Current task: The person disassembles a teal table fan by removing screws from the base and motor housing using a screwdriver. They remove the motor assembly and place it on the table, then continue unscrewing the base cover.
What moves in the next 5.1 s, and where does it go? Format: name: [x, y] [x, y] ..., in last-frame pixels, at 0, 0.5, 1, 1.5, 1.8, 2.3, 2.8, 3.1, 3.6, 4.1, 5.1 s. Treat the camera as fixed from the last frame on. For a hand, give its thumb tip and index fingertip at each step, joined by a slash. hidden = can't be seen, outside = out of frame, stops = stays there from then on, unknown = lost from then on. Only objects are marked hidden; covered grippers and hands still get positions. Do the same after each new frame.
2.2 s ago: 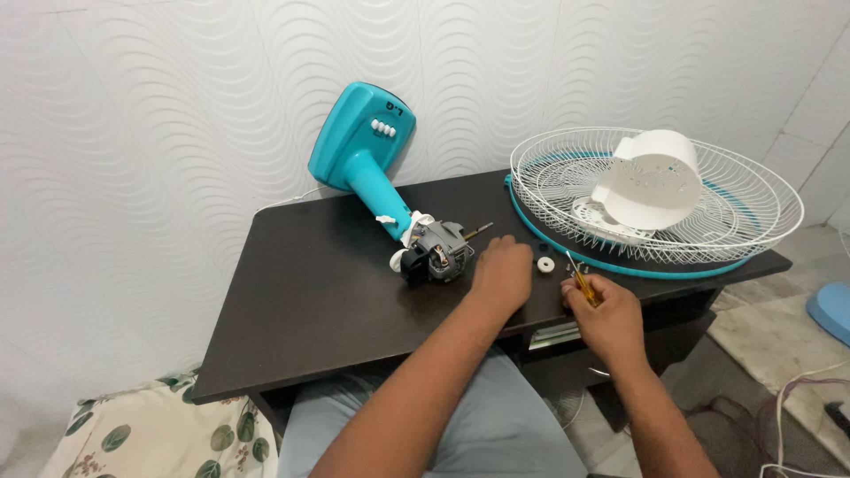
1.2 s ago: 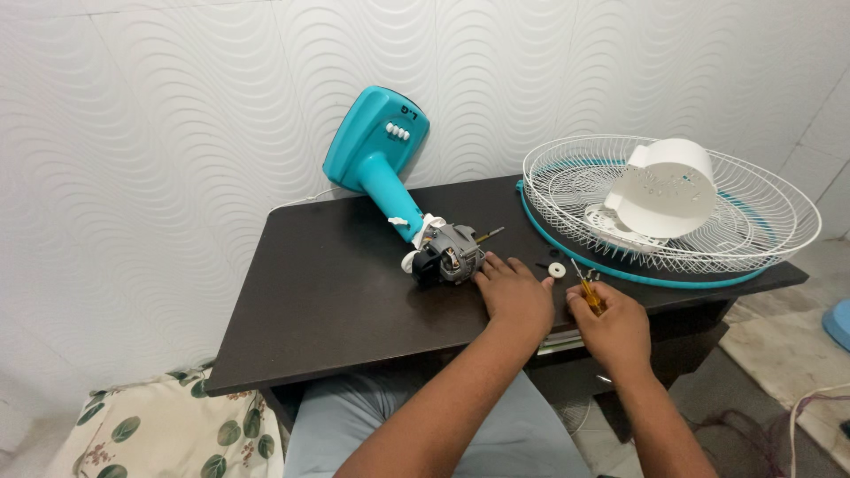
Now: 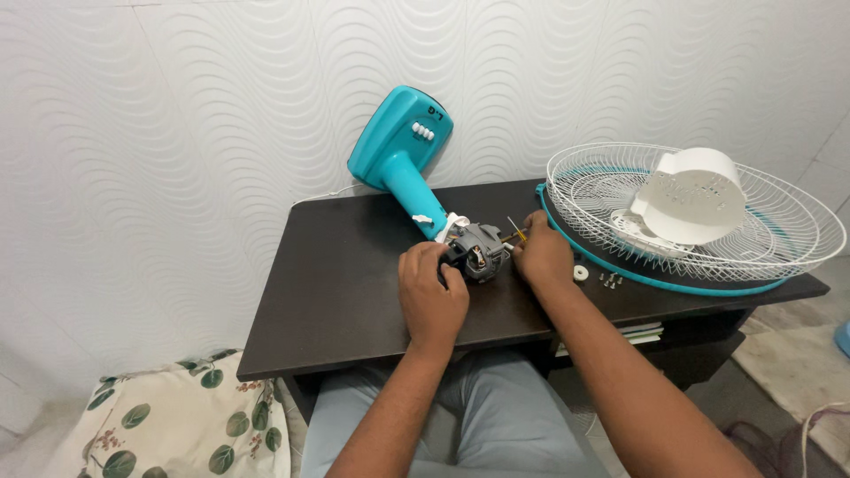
yellow-handled screwdriver: [519, 234] [598, 241] [597, 247] [590, 250] [553, 263] [515, 272] [507, 273] [507, 273] [507, 270] [524, 274] [525, 254]
small white plastic pin: hidden [564, 244] [557, 271] stops
left hand: [445, 267]/[443, 248] [441, 264]/[439, 247] [442, 265]/[440, 248] [442, 264]/[440, 248] [441, 263]/[437, 247] [440, 267]/[435, 249] [436, 262]/[429, 248] [437, 261]/[428, 247] [434, 262]/[426, 248] [430, 267]/[433, 251] [444, 275]/[456, 259]
right hand: [517, 246]/[531, 222] [584, 249]/[597, 246] [586, 258]/[596, 256] [579, 253]/[587, 249] [540, 274]/[545, 268] [529, 270]/[504, 279] [510, 283]/[500, 270] [507, 282]/[497, 270] [513, 279]/[504, 273] [506, 280]/[517, 260] [480, 258]/[523, 256]

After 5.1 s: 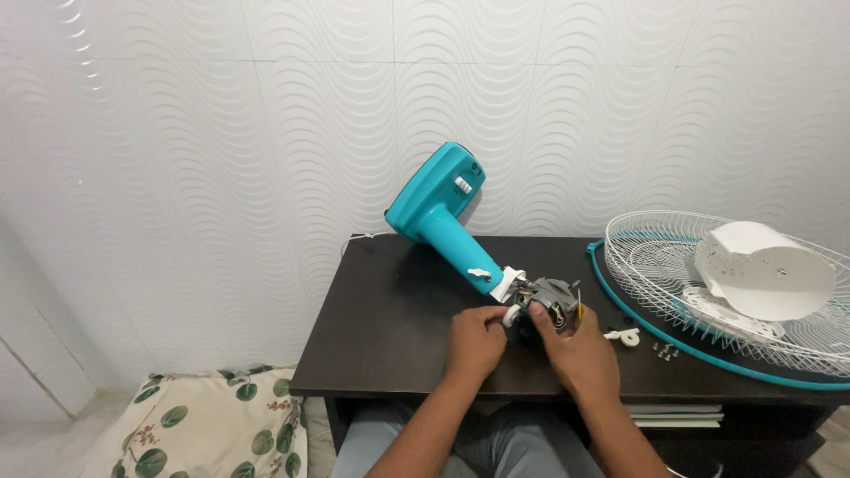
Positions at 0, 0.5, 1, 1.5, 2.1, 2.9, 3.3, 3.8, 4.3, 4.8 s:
teal table fan body with motor: [454, 239] [428, 254] [418, 261] [411, 262] [425, 260] [438, 263] [441, 263] stops
yellow-handled screwdriver: [579, 311] [581, 309] [571, 301] [562, 295] [529, 301] [520, 306] [502, 320] [532, 305] [528, 331] [518, 331]
left hand: [496, 321]/[509, 307] [506, 334]/[522, 320] [358, 264]/[344, 246] [373, 275]/[344, 254] [395, 286]/[363, 288] [397, 284]/[395, 307] [401, 282]/[400, 296] [402, 286]/[401, 297] [400, 285]/[398, 295] [413, 301]/[413, 287]
right hand: [534, 309]/[576, 313] [535, 326]/[582, 312] [544, 317]/[569, 296] [540, 306]/[570, 287] [523, 305]/[533, 312] [515, 311]/[526, 312] [496, 325]/[504, 327] [539, 306]/[523, 320] [516, 336]/[514, 342] [511, 340]/[512, 346]

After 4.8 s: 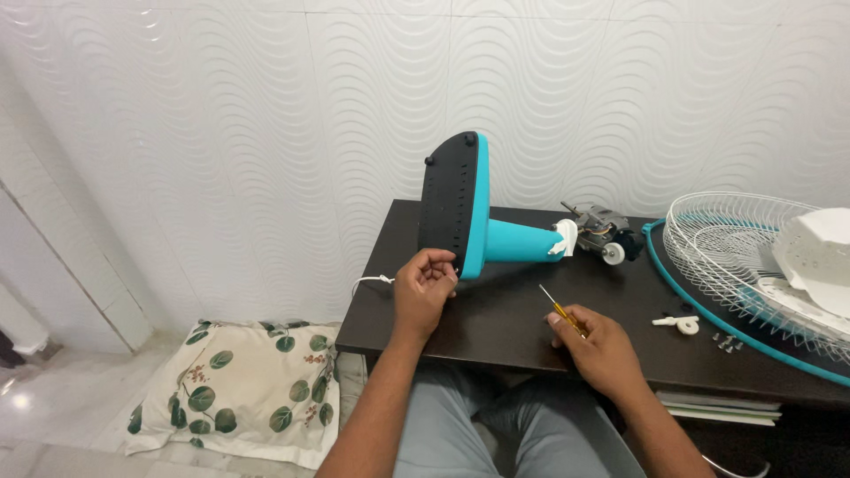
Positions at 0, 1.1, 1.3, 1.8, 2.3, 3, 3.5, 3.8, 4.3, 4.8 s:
teal table fan body with motor: [489, 231] [488, 223] [483, 215] [497, 223] [517, 235] [514, 240] stops
yellow-handled screwdriver: [560, 311] [555, 308] [553, 305] [573, 305] [568, 292] [567, 288] [575, 279] [575, 288] [594, 302] [575, 327]
left hand: [454, 273]/[454, 259] [413, 230]/[407, 228] [429, 213]/[408, 219] [460, 244]/[436, 229] [491, 295]/[444, 219] [489, 272]/[455, 239] [489, 266]/[469, 248] [490, 272]/[477, 256] stops
right hand: [553, 319]/[552, 325] [558, 312]/[548, 327] [556, 312]/[547, 326] [550, 306]/[563, 330] [520, 298]/[560, 303] [533, 297]/[563, 273] [556, 283]/[564, 258] [561, 279]/[571, 268] [597, 302]/[592, 301] [584, 325]/[576, 337]

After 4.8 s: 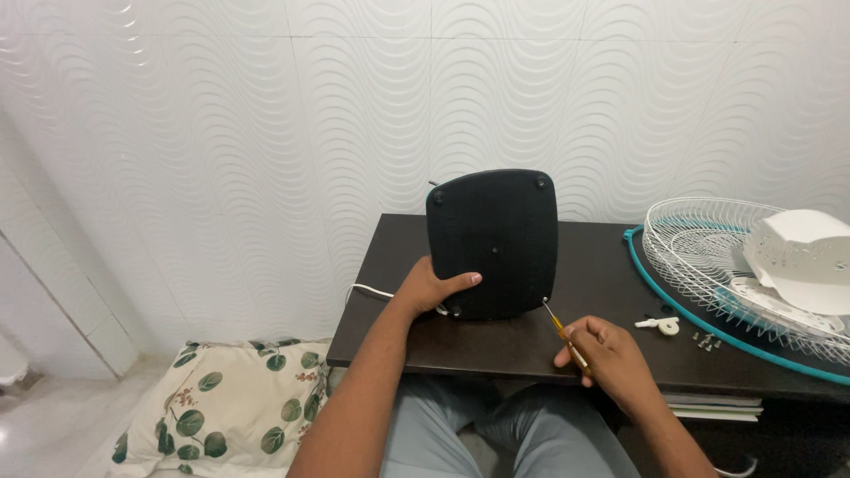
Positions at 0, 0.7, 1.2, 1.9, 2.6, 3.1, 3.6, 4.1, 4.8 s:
yellow-handled screwdriver: [562, 331] [566, 329] [570, 331] [561, 316] [564, 317] [561, 313] stops
right hand: [570, 328]/[563, 340] [577, 327]/[569, 336] [574, 320]/[570, 337] [563, 326]/[570, 335] [562, 312]/[564, 323] [562, 326]/[570, 326] [570, 308]/[569, 309] [569, 314]/[569, 309] [562, 311]/[564, 301]

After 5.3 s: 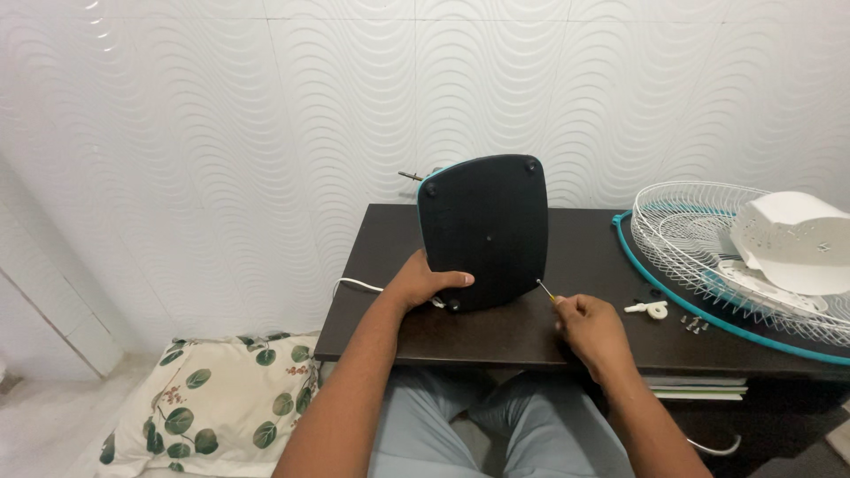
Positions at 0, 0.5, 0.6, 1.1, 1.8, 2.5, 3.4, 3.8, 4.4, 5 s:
right hand: [561, 300]/[555, 317] [554, 303]/[559, 309] [555, 297]/[558, 300] [562, 305]/[556, 301] [554, 305]/[553, 305] [560, 308]/[555, 296] [558, 304]/[552, 304] [554, 297]/[553, 288] [554, 296]/[558, 285] [561, 289]/[576, 291]

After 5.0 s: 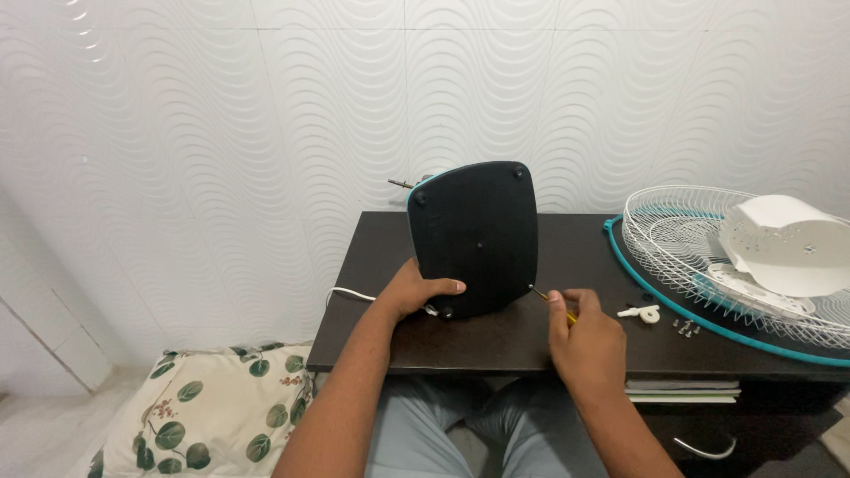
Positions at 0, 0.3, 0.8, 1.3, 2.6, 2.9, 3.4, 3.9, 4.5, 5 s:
yellow-handled screwdriver: [556, 307] [554, 308] [554, 311] [555, 305] [556, 310] [555, 309] [562, 297] [546, 286] [585, 294] [742, 352]
right hand: [554, 297]/[569, 298] [544, 310]/[551, 305] [550, 310]/[552, 301] [563, 300]/[567, 316] [552, 319]/[555, 301] [554, 314]/[559, 305] [541, 298]/[554, 311] [530, 292]/[539, 292] [563, 297]/[569, 292] [709, 340]/[719, 336]

